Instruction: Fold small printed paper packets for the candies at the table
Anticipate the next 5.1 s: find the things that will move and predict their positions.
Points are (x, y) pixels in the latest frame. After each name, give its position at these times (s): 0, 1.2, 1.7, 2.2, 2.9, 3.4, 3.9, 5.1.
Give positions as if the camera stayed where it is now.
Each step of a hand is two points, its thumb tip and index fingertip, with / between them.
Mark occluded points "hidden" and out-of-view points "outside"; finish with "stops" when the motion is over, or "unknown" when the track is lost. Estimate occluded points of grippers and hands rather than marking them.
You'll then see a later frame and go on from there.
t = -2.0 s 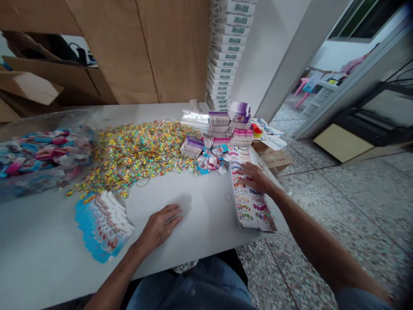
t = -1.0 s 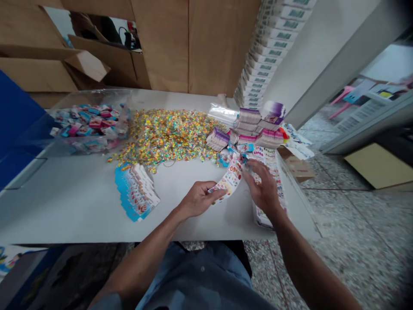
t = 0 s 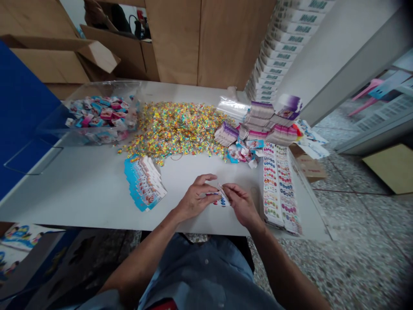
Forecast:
colorful nail sticker sheet: (221, 196) (215, 194) (224, 191) (231, 185) (239, 180) (232, 185) (237, 184) (218, 194)
small pink printed carton: hidden hidden hidden hidden hidden (248, 153) (212, 183) (210, 201)
small yellow wrapped candy: hidden hidden hidden hidden hidden (228, 187) (234, 186) (214, 198)
left hand: (220, 197)/(222, 196) (216, 194)/(211, 187) (219, 163)/(224, 161) (221, 161)/(223, 162) (234, 180)/(237, 182) (252, 152)/(250, 158) (212, 185)/(215, 189) (209, 204)/(212, 198)
right hand: (226, 189)/(223, 188) (224, 196)/(218, 189) (227, 192)/(224, 192) (236, 184)/(230, 187) (238, 177)/(232, 181) (232, 185)/(225, 186) (237, 186)/(231, 185) (217, 198)/(213, 195)

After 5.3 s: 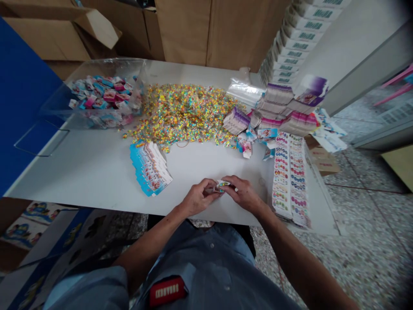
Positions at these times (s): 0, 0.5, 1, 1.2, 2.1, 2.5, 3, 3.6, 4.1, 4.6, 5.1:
small pink printed carton: (215, 189) (214, 188) (218, 188) (219, 186) (218, 187) (220, 188) (217, 190) (218, 189) (218, 190) (180, 136) hidden
left hand: (219, 194)/(218, 187) (220, 190)/(216, 188) (215, 189)/(215, 188) (216, 189)/(215, 189) (219, 190)/(215, 186) (218, 191)/(216, 187) (216, 193)/(219, 191) (216, 192)/(219, 190) (213, 196)/(217, 194) (169, 144)/(175, 138) (210, 164)/(208, 161)
right hand: (222, 188)/(219, 182) (223, 190)/(216, 187) (220, 199)/(215, 195) (220, 193)/(217, 191) (223, 190)/(221, 187) (222, 191)/(222, 189) (222, 196)/(217, 191) (222, 192)/(218, 189) (223, 198)/(218, 195) (227, 191)/(224, 188) (244, 193)/(237, 188)

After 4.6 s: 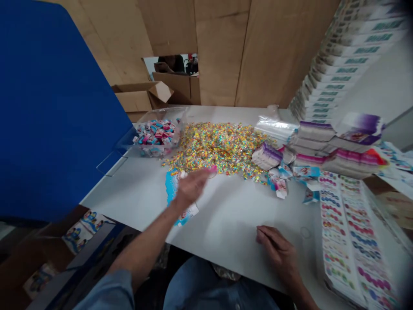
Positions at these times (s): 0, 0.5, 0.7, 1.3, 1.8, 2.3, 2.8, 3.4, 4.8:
purple and blue nail sticker sheet: (365, 232) (365, 232) (365, 232) (368, 237) (402, 221) (284, 217) (265, 224) (259, 230) (248, 226)
left hand: (202, 177)/(208, 172) (240, 200)/(237, 196) (251, 214)/(250, 216) (249, 214)/(248, 215) (310, 237)/(293, 192) (278, 227)/(275, 231) (265, 224)/(265, 224) (261, 225)/(259, 230) (240, 216)/(238, 218)
right hand: (260, 236)/(255, 230) (282, 244)/(272, 236) (351, 240)/(350, 223) (364, 220)/(353, 212) outside (285, 236)/(288, 209) (269, 227)/(268, 221) (260, 236)/(252, 222) (254, 226)/(252, 227)

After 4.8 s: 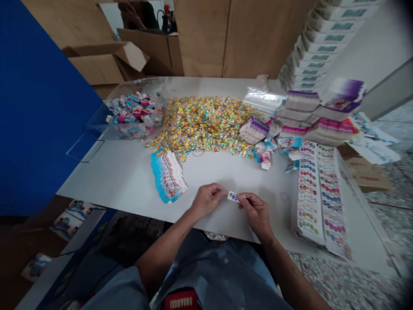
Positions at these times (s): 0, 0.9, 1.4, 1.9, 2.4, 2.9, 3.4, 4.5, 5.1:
purple and blue nail sticker sheet: (234, 197) (236, 179) (250, 190) (250, 193) (264, 185) (249, 195) (243, 191) (231, 208) hidden
small pink printed carton: (265, 159) (265, 159) (265, 159) (256, 171) (244, 186) (237, 193) (232, 198) (223, 204) (224, 207)
small yellow wrapped candy: hidden (228, 181) (245, 190) (246, 194) (259, 188) (245, 198) (238, 195) hidden hidden
left hand: (226, 189)/(224, 192) (225, 180)/(227, 179) (248, 176)/(254, 171) unknown
right hand: (239, 196)/(238, 198) (240, 178)/(237, 179) (250, 191)/(246, 188) (253, 196)/(247, 194) (266, 187)/(263, 182) (249, 196)/(243, 193) (240, 194)/(239, 191) (229, 208)/(224, 208) (227, 214)/(221, 213)

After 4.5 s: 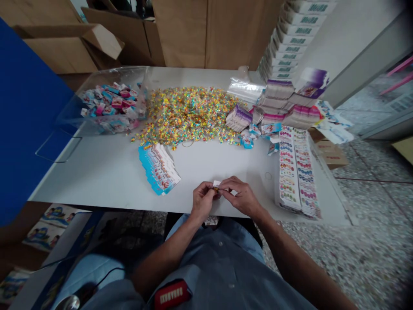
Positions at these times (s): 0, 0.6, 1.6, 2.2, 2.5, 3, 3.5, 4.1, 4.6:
left hand: (217, 189)/(216, 189) (217, 193)/(220, 188) (217, 193)/(218, 190) (217, 200)/(221, 190) (216, 196)/(221, 190) (217, 192)/(220, 188) (217, 193)/(219, 191) (217, 195)/(220, 191) (210, 199)/(217, 194)

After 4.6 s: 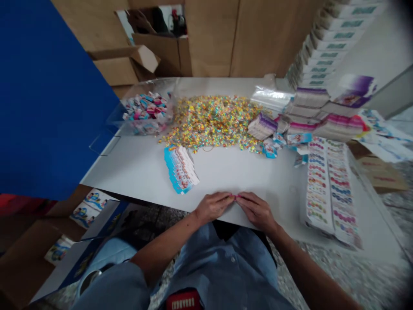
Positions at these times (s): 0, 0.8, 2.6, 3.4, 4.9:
blue-patterned nail sticker sheet: (340, 187) (340, 187) (336, 173) (252, 194) (249, 193)
left hand: (227, 203)/(234, 199) (216, 162)/(212, 142) (291, 202)/(281, 163) (255, 191)/(257, 195) (249, 195)/(249, 193)
right hand: (241, 204)/(235, 199) (250, 198)/(245, 193) (366, 164)/(360, 164) (252, 198)/(252, 182) (257, 190)/(252, 196)

